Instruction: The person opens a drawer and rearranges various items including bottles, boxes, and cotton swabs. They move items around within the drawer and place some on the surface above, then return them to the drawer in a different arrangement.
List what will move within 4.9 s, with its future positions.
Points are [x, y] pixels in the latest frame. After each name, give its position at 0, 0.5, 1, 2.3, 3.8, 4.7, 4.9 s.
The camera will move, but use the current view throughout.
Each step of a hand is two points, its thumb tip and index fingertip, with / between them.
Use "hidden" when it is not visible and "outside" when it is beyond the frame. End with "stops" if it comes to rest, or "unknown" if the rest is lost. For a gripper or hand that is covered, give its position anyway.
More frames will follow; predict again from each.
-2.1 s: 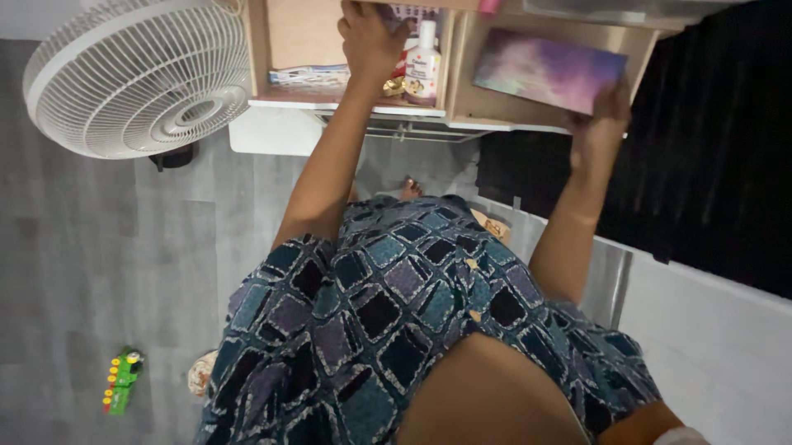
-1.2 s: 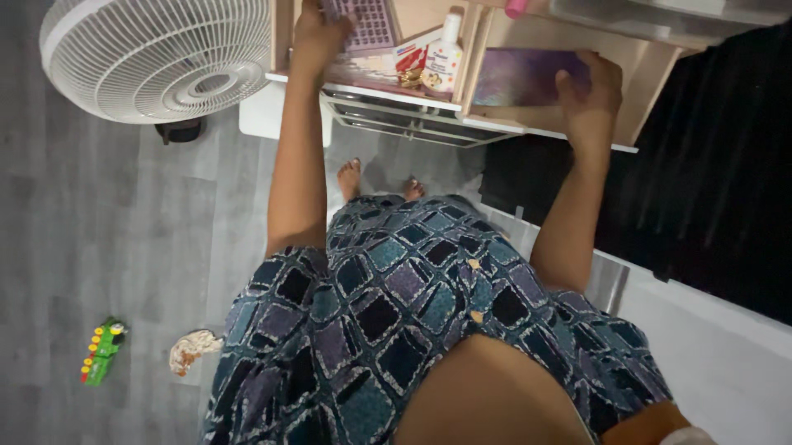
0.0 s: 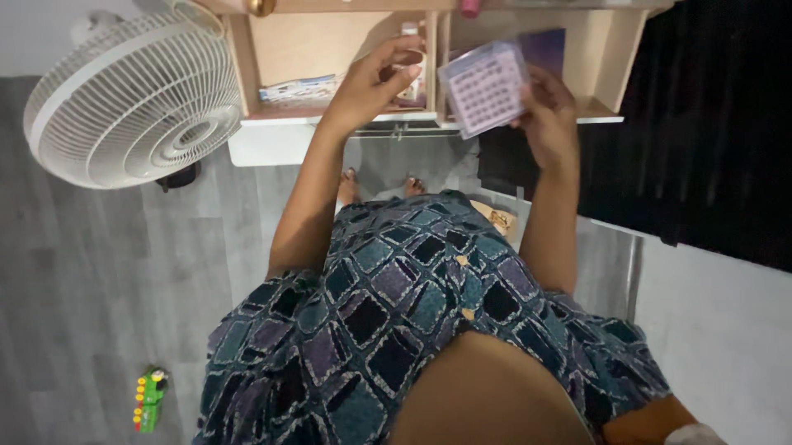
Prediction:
lilac false eyelash tray: [485, 88] [493, 65] [487, 81] stops
red and white packet: hidden [399, 51] [407, 54] [384, 64] [381, 57] [400, 75] [383, 63]
small white lotion bottle: [411, 72] [411, 72] [411, 72] [411, 72] [411, 72] [425, 53] [415, 53]
left hand: [414, 73]/[416, 43] [399, 78]/[387, 28] [404, 70]/[397, 47] [393, 81]/[391, 61] [361, 45]/[357, 15] [388, 75]/[383, 53] [372, 70]/[370, 56]
right hand: [523, 88]/[523, 66] [518, 69]/[532, 42] [429, 87]/[422, 42] [399, 67]/[408, 59] outside [427, 95]/[417, 44] [423, 92]/[416, 38]

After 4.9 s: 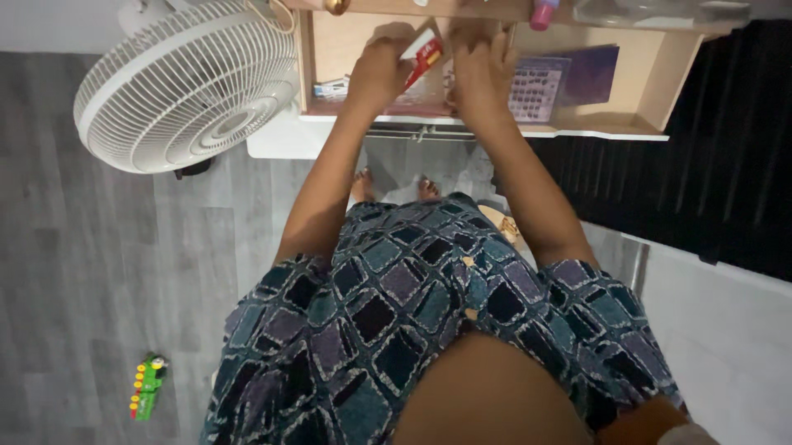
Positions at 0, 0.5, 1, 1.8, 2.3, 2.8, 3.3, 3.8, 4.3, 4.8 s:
red and white packet: [421, 57] [407, 44] [436, 53] [401, 24] [393, 5] [397, 4] [401, 3] [405, 2] [405, 2] hidden
small white lotion bottle: [470, 51] [450, 51] [457, 51] outside outside stops
blue and white digital thermometer: [330, 89] [330, 89] [330, 89] [330, 89] [330, 89] hidden hidden hidden [380, 80] [397, 80]
left hand: [410, 63]/[409, 49] [392, 55]/[403, 44] [442, 82]/[440, 41] [397, 18]/outside [388, 39]/[381, 20] [340, 27]/outside [355, 59]/[356, 40] [358, 73]/[359, 62] [352, 81]/[351, 64] [383, 92]/[376, 44]
right hand: [458, 89]/[458, 33] [459, 65]/[470, 30] [453, 62]/[467, 28] outside [445, 20]/[461, 1] outside [428, 59]/[425, 48] [386, 99]/[371, 81] [388, 90]/[378, 74] [408, 90]/[406, 69]

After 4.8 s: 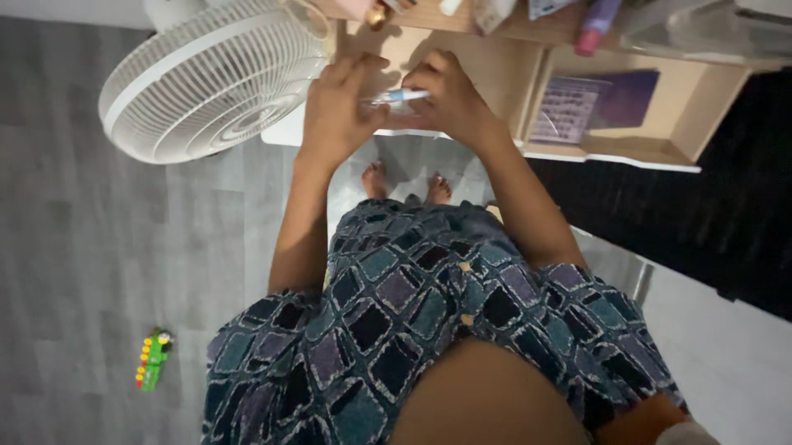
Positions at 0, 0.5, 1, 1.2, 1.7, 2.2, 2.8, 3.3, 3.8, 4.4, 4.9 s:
blue and white digital thermometer: [398, 95] [678, 44] [702, 30] [704, 27] outside outside hidden hidden hidden hidden hidden
clear plastic organizer drawer: [693, 35] [693, 35] outside outside outside outside outside [629, 3] stops
translucent pink sheet: [406, 121] [406, 121] [406, 121] [406, 121] [406, 121] [406, 121] [406, 121] [406, 87] [376, 93] [472, 71] [567, 102]
bunch of white cotton swabs: [374, 121] [374, 121] [374, 121] [374, 121] [374, 121] [374, 121] [374, 121] [374, 121] [382, 79] [406, 99] [406, 99]
left hand: [385, 109]/[380, 63] [450, 76]/[459, 51] [581, 5]/outside [612, 1]/outside outside outside [424, 14]/outside [379, 96]/[379, 85] [379, 105]/[384, 87] [373, 87]/[378, 65] [380, 116]/[403, 74]
right hand: [410, 105]/[407, 85] [708, 54]/[692, 23] [747, 32]/[724, 2] [739, 44]/[723, 9] outside outside outside [430, 100]/[429, 86] [414, 114]/[415, 110] [546, 97]/[542, 86] [619, 118]/[617, 102]

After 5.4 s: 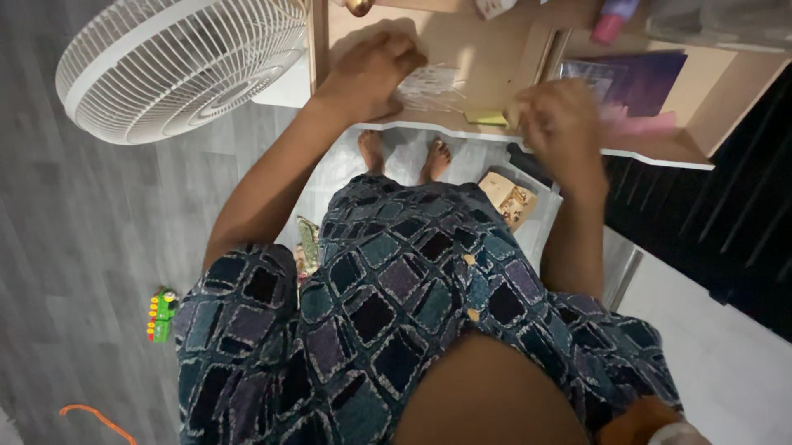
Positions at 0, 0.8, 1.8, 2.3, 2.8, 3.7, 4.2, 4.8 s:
bunch of white cotton swabs: [429, 84] [420, 78] [408, 16] outside [423, 15] [437, 0] [431, 8] [403, 13]
left hand: [394, 97]/[421, 62] [402, 68]/[413, 54] [417, 34]/[417, 6] [440, 6]/outside outside [450, 4]/outside [455, 7]/outside outside
right hand: [523, 111]/[524, 99] [464, 123]/[467, 93] [467, 38]/[460, 25] [446, 2]/outside outside outside outside outside

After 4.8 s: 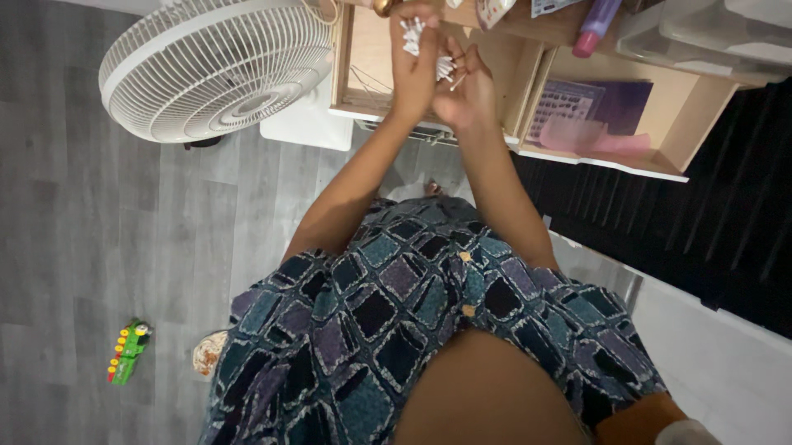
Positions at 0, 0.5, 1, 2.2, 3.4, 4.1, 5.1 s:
clear plastic organizer drawer: [687, 49] [687, 49] [687, 49] [697, 15] [697, 22] stops
bunch of white cotton swabs: [428, 52] [445, 65] [436, 67] [411, 45] [429, 54] [427, 53] [433, 41]
single cotton swab: hidden hidden [513, 55] [730, 48] hidden hidden hidden
left hand: [434, 24]/[428, 11] [456, 25]/[456, 19] [429, 13]/[430, 9] outside/[386, 18] outside/[423, 6] [417, 9]/[426, 7] [401, 9]/[417, 11]
right hand: [474, 45]/[451, 42] [491, 54]/[472, 61] [491, 56]/[492, 44] [773, 37]/[772, 25] [468, 41]/[474, 13] [433, 32]/[430, 10] [435, 64]/[430, 51]

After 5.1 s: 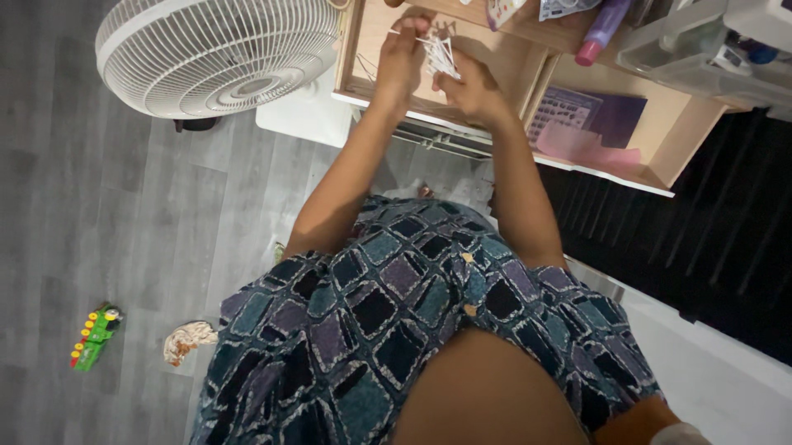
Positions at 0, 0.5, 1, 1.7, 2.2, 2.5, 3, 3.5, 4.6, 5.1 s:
bunch of white cotton swabs: [439, 56] [459, 62] [478, 47] [434, 53] [428, 49] [426, 34] [464, 68] [470, 68] [473, 51] [480, 53]
single cotton swab: hidden hidden hidden hidden hidden hidden hidden hidden [543, 39] [506, 37]
left hand: [410, 21]/[425, 24] [458, 54]/[457, 36] [428, 31]/[441, 32] [430, 33]/[445, 28] [419, 25]/[436, 19] [442, 32]/[446, 25] [494, 73]/[477, 29] [486, 80]/[488, 49] [472, 70]/[469, 5] [482, 70]/[486, 23]
right hand: [439, 78]/[436, 65] [455, 80]/[456, 62] [467, 66]/[463, 45] [431, 75]/[452, 18] [443, 67]/[444, 41] [450, 63]/[461, 35] [486, 52]/[462, 42] [479, 50]/[459, 39] [553, 33]/[555, 34] [505, 39]/[512, 36]

